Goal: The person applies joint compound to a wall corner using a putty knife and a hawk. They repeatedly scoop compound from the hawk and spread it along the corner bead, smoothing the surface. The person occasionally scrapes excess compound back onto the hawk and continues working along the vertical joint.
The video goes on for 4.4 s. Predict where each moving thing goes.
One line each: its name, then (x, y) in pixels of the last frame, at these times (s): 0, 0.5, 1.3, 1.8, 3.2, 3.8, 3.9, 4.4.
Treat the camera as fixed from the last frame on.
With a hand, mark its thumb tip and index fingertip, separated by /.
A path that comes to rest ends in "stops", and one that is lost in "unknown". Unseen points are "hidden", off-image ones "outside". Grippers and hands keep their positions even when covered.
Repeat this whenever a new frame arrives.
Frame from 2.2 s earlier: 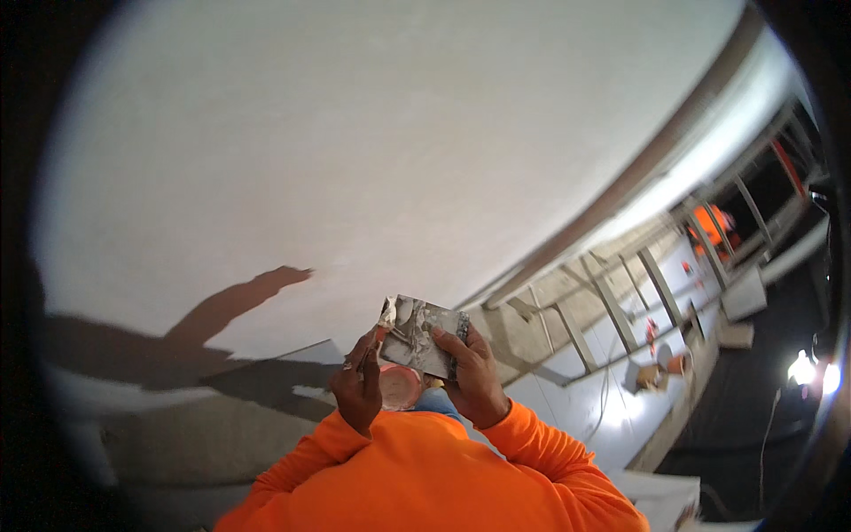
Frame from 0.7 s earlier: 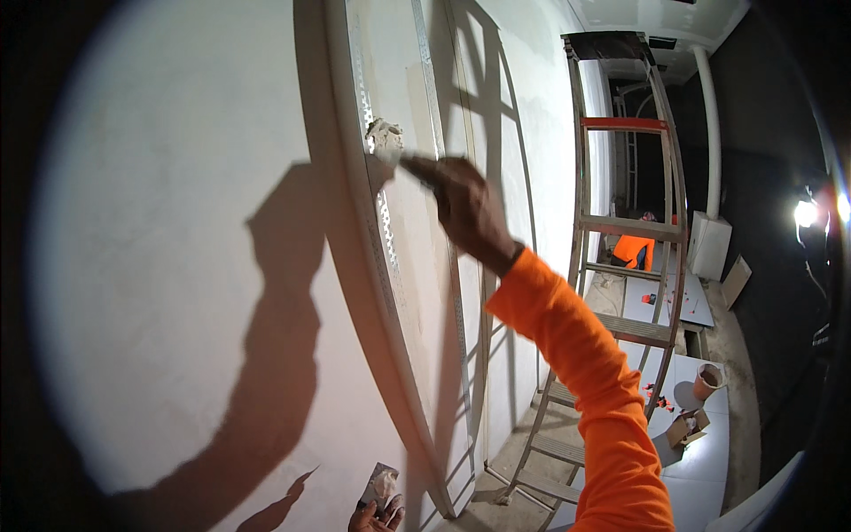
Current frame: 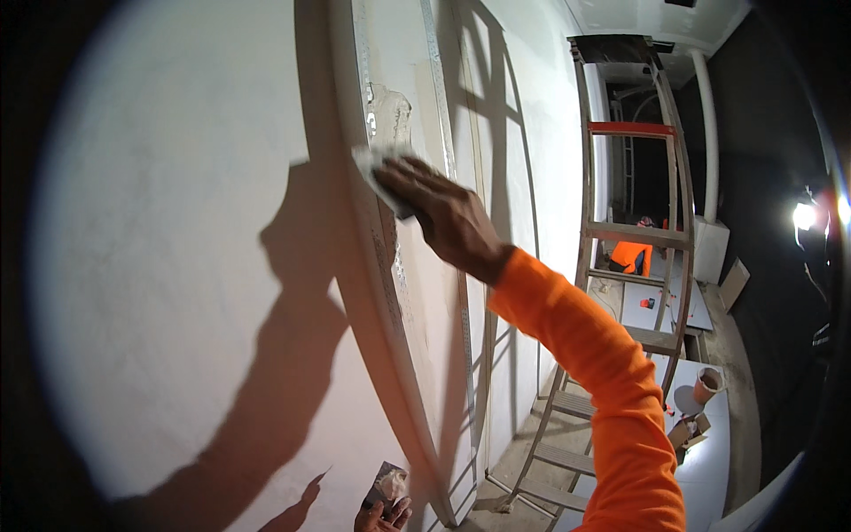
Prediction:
wide metal putty blade: (386, 178) (387, 167) (362, 139) (371, 156) (376, 162) (374, 12) outside (386, 184)
left hand: (382, 504)/(387, 484) (375, 504)/(377, 484) (371, 508)/(373, 487) (372, 509)/(375, 490) (372, 509)/(374, 490) (370, 507)/(373, 489) stops
right hand: (418, 180)/(378, 157) (411, 156)/(380, 151) (404, 154)/(364, 134) (409, 159)/(371, 132) (410, 169)/(374, 157) (398, 35)/(378, 20) (397, 19)/(381, 6) (429, 198)/(392, 171)

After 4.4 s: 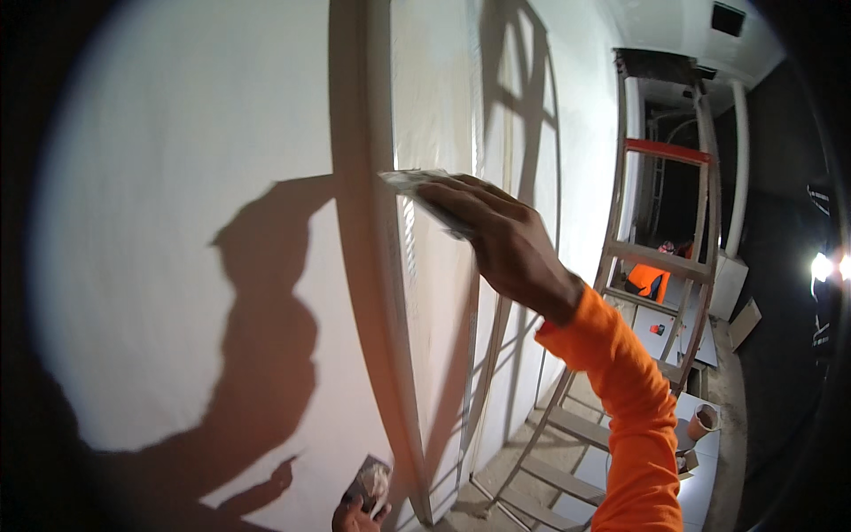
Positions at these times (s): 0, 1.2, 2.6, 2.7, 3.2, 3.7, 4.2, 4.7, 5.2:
wide metal putty blade: (425, 197) (426, 477) outside outside outside (398, 29) outside (435, 35) (436, 9)
narrow metal putty blade: (370, 484) (387, 475) (374, 472) (375, 472) (377, 477) (376, 483) (377, 486) stops
left hand: (357, 497)/(361, 478) (370, 493)/(376, 483) (362, 488)/(368, 480) (363, 489)/(368, 480) (364, 491)/(371, 482) (361, 496)/(370, 487) (361, 500)/(368, 491) (364, 505)/(369, 493) (366, 502)/(378, 495)
right hand: (466, 215)/(434, 186) (440, 471)/(428, 472) (460, 2)/outside outside (430, 4)/outside (435, 38)/(411, 28) outside (459, 64)/(437, 39) (470, 32)/(448, 16)

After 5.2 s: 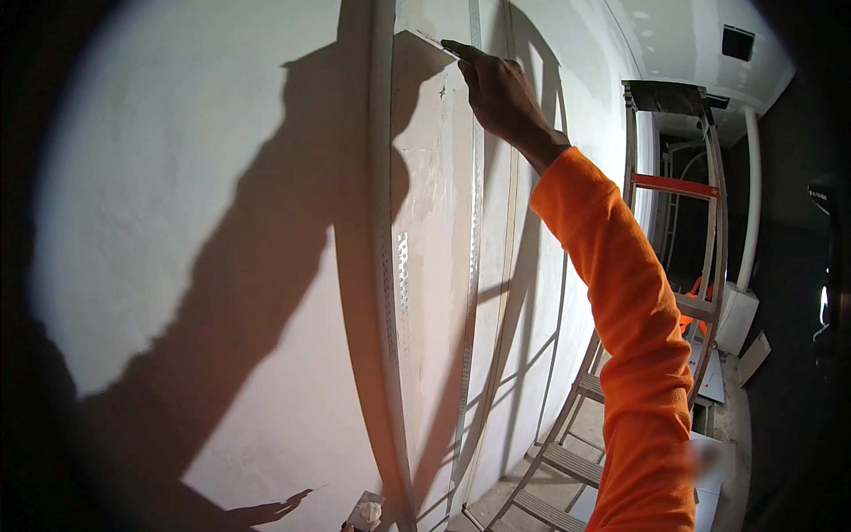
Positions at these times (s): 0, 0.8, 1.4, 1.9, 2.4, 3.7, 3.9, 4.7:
wide metal putty blade: (439, 45) (429, 96) (417, 244) (434, 138) (446, 443) (436, 503) (414, 508) (413, 499)
narrow metal putty blade: (366, 512) (363, 511) (361, 518) (362, 517) (382, 494) (359, 507) (358, 489) (372, 491)
left hand: (349, 521)/(362, 516) (351, 524)/(358, 517) outside/(356, 522) (344, 528)/(357, 519) (362, 511)/(368, 502) (359, 515)/(357, 504) (348, 513)/(342, 488) (354, 504)/(371, 494)
right hand: (472, 70)/(451, 52) (455, 111)/(426, 90) (444, 239)/(412, 212) (460, 153)/(434, 131) (450, 456)/(440, 440) (451, 510)/(438, 504) (434, 514)/(420, 506) (428, 498)/(415, 493)

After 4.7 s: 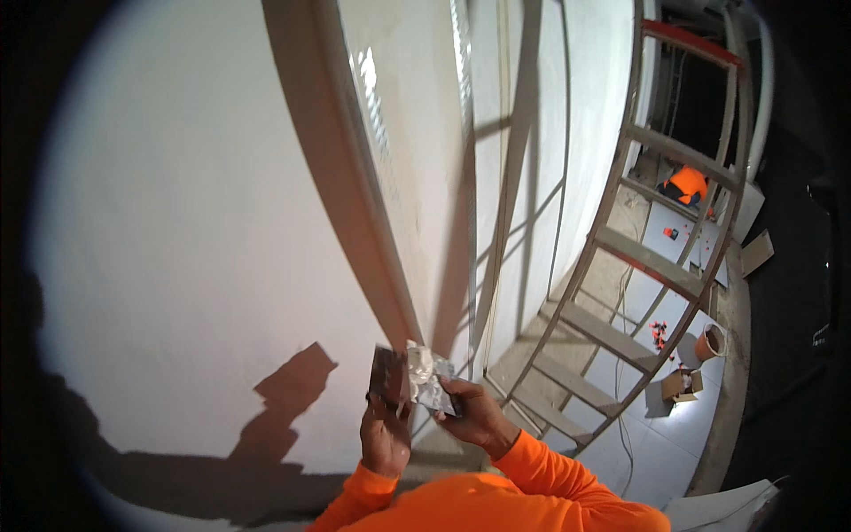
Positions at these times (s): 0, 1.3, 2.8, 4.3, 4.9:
wide metal putty blade: (431, 379) (388, 34) (466, 334) (442, 390) (475, 345)
narrow metal putty blade: (387, 376) (363, 363) (423, 365) (411, 381) (373, 380)
left hand: (370, 397)/(387, 380) (356, 393)/(356, 378) (417, 385)/(417, 374) (412, 392)/(408, 376) (373, 398)/(371, 387)
right hand: (446, 375)/(433, 371) (434, 64)/(392, 32) (466, 339)/(451, 331) (457, 389)/(441, 386) (492, 349)/(477, 347)

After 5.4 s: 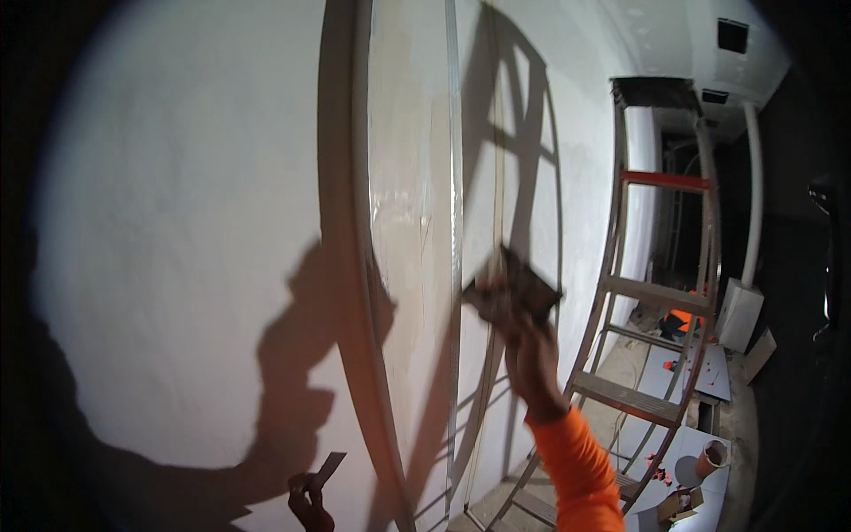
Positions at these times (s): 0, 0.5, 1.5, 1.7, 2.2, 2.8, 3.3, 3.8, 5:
wide metal putty blade: (512, 291) outside (384, 46) (385, 110) (375, 77) (391, 49) outside (431, 51) (443, 22)
narrow metal putty blade: (327, 471) (276, 424) (270, 420) (270, 419) (279, 422) (278, 423) (271, 417) stops
left hand: (313, 482)/(316, 477) (265, 447)/(265, 433) (263, 449)/(262, 433) (262, 450)/(262, 434) (262, 447)/(264, 431) (263, 449)/(266, 432) (261, 449)/(265, 431) (260, 452)/(265, 433) (268, 446)/(266, 431)
right hand: (515, 307)/(503, 293) outside (406, 55)/(386, 41) (412, 108)/(386, 91) (407, 61)/(371, 54) (411, 57)/(390, 45) outside (450, 52)/(437, 37) (471, 32)/(446, 13)

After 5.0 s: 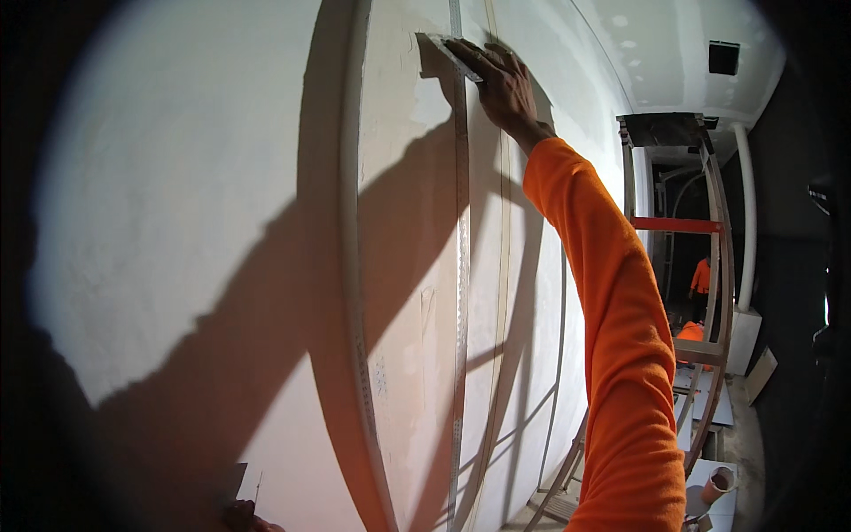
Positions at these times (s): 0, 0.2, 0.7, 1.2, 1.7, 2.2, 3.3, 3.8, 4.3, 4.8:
wide metal putty blade: (449, 55) (455, 71) (463, 29) (448, 109) (445, 14) (410, 56) (401, 27) (398, 511) outside outside
narrow metal putty blade: (257, 491) (248, 491) (243, 488) (243, 495) (243, 490) (246, 495) (264, 493) outside outside outside
left hand: (256, 520)/(253, 502) (255, 521)/(244, 505) (255, 520)/(242, 505) (253, 519)/(245, 507) (251, 517)/(241, 502) (255, 520)/(242, 505) (257, 518)/(252, 506) outside outside outside
right hand: (480, 67)/(454, 44) (480, 89)/(453, 63) (478, 46)/(467, 31) (473, 124)/(453, 101) (466, 28)/(450, 18) (436, 72)/(418, 53) (422, 38)/(417, 28) (402, 527)/(392, 504) outside outside

